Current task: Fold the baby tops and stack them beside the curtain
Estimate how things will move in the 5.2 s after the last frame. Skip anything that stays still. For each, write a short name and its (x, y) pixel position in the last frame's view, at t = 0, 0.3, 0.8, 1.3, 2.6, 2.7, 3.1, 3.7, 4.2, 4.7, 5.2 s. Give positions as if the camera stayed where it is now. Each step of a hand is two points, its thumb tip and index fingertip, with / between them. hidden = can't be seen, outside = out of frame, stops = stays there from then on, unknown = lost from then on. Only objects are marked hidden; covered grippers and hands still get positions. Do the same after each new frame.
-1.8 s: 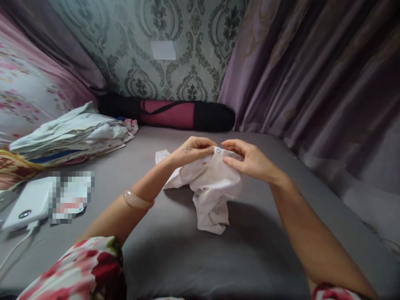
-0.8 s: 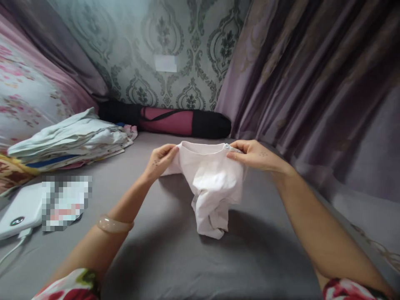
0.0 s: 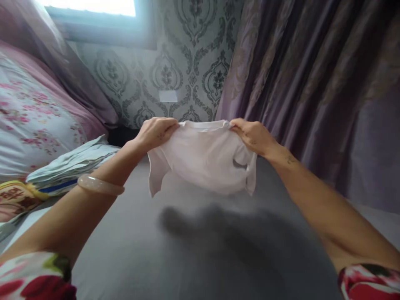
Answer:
white long-sleeved baby top: (204, 156) (205, 160) (196, 166) (201, 165) (193, 244) (194, 239) (195, 215) (196, 206) (197, 203) stops
left hand: (177, 123)/(176, 124) (179, 126)/(179, 128) (183, 124)/(182, 129) (181, 127)/(179, 130) (181, 185)/(179, 187) (181, 184)/(179, 186) (183, 173)/(180, 176) (184, 169)/(182, 170) (184, 175)/(184, 171) (179, 192)/(180, 187) (213, 180)/(217, 179)
right hand: (229, 130)/(228, 129) (229, 133)/(227, 139) (230, 134)/(228, 139) (224, 133)/(223, 139) (213, 188)/(216, 191) (212, 189)/(215, 190) (209, 178)/(212, 178) (207, 171)/(208, 172) (214, 170)/(215, 175) (219, 196)/(220, 187) (242, 202)/(239, 195)

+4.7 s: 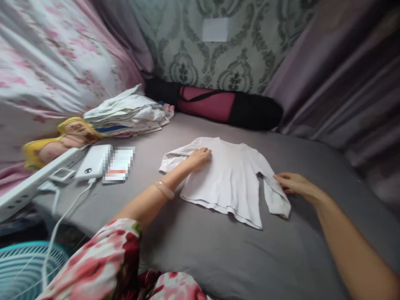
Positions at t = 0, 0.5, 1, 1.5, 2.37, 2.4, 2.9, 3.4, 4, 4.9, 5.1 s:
left hand: (208, 161)/(210, 156) (249, 158)/(255, 157) (257, 166)/(256, 158) (262, 168)/(261, 159) (261, 172)/(262, 159) (259, 171)/(262, 159) (269, 178)/(262, 159) (195, 136)/(193, 136) (188, 150)/(184, 150) (180, 140)/(175, 139) (169, 142)/(166, 143)
right hand: (255, 178)/(257, 168) (283, 192)/(280, 183) (327, 206)/(313, 200) (320, 186)/(319, 186) (263, 163)/(264, 158) (259, 162)/(261, 157) (309, 188)/(315, 183) (263, 160)/(266, 157) (205, 145)/(210, 139) (199, 146)/(203, 140) unknown

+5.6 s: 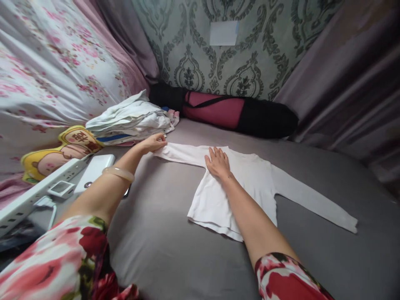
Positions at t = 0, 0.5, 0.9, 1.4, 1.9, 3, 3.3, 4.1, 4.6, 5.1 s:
left hand: (169, 144)/(166, 144) (165, 148)/(162, 147) (200, 152)/(202, 150) (197, 155)/(192, 148) (171, 152)/(164, 146) (214, 164)/(210, 158) (198, 199)/(187, 206) (195, 204)/(196, 197) (197, 189)/(190, 192) (206, 169)/(202, 174)
right hand: (207, 156)/(210, 149) (207, 156)/(211, 149) (210, 156)/(211, 148) (210, 156)/(211, 148) (206, 156)/(210, 148) (274, 177)/(271, 171) (279, 231)/(282, 242) (283, 247)/(272, 230) (286, 222)/(279, 227) (272, 195)/(274, 195)

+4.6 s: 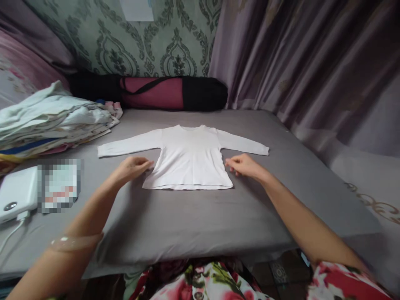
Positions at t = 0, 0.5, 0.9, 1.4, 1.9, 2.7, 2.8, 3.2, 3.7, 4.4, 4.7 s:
left hand: (154, 164)/(151, 170) (162, 147)/(160, 153) (163, 148)/(163, 150) (162, 151)/(165, 148) (161, 145)/(158, 147) (156, 145)/(155, 137) (156, 146)/(158, 139) (160, 141)/(161, 139) (174, 164)/(172, 152) (199, 166)/(193, 153) (173, 189)/(177, 175)
right hand: (226, 161)/(225, 168) (219, 150)/(222, 150) (221, 149)/(221, 148) (222, 150)/(218, 148) (222, 150)/(218, 148) (222, 150)/(218, 149) (222, 150)/(218, 149) (214, 145)/(211, 144) (196, 167)/(192, 155) (200, 153)/(203, 144) (222, 190)/(214, 177)

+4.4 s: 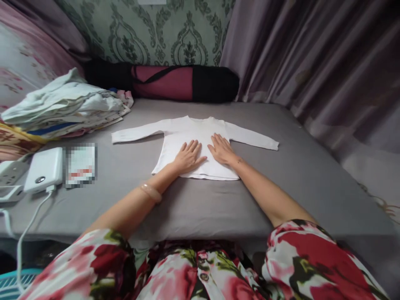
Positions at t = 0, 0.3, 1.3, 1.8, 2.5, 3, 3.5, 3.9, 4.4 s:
white long-sleeved baby top: (198, 147) (198, 147) (198, 147) (198, 147) (198, 147) (198, 147) (198, 147) (201, 147) (208, 139)
left hand: (206, 156)/(201, 143) (181, 176)/(185, 163) (178, 178)/(183, 167) (208, 168)/(206, 154) (194, 141)/(195, 139) (193, 141)/(187, 132) (196, 132)/(197, 129) (224, 128)/(227, 127) (231, 137)/(227, 124)
right hand: (208, 144)/(211, 135) (228, 180)/(220, 168) (201, 203)/(189, 187) (210, 156)/(212, 145) (213, 139)/(208, 136) (204, 124)/(209, 118) (257, 130)/(257, 129) (269, 141)/(270, 142) (277, 118)/(282, 118)

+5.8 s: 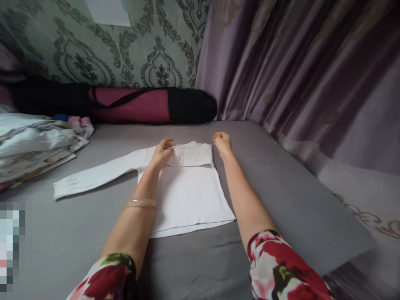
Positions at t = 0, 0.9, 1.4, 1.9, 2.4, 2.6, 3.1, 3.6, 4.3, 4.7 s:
left hand: (174, 150)/(174, 140) (165, 152)/(170, 150) (179, 153)/(181, 150) (181, 155)/(177, 148) (182, 155)/(178, 148) (182, 156)/(179, 150) (180, 156)/(178, 150) (180, 157)/(173, 149) (77, 175)/(56, 180) (80, 174)/(68, 177)
right hand: (215, 135)/(210, 133) (196, 149)/(205, 144) (181, 157)/(184, 147) (201, 155)/(207, 147) (209, 168)/(209, 153) (212, 163)/(209, 157) (212, 162)/(206, 158) (197, 154)/(205, 146) (168, 158)/(170, 148) (155, 157)/(151, 150)

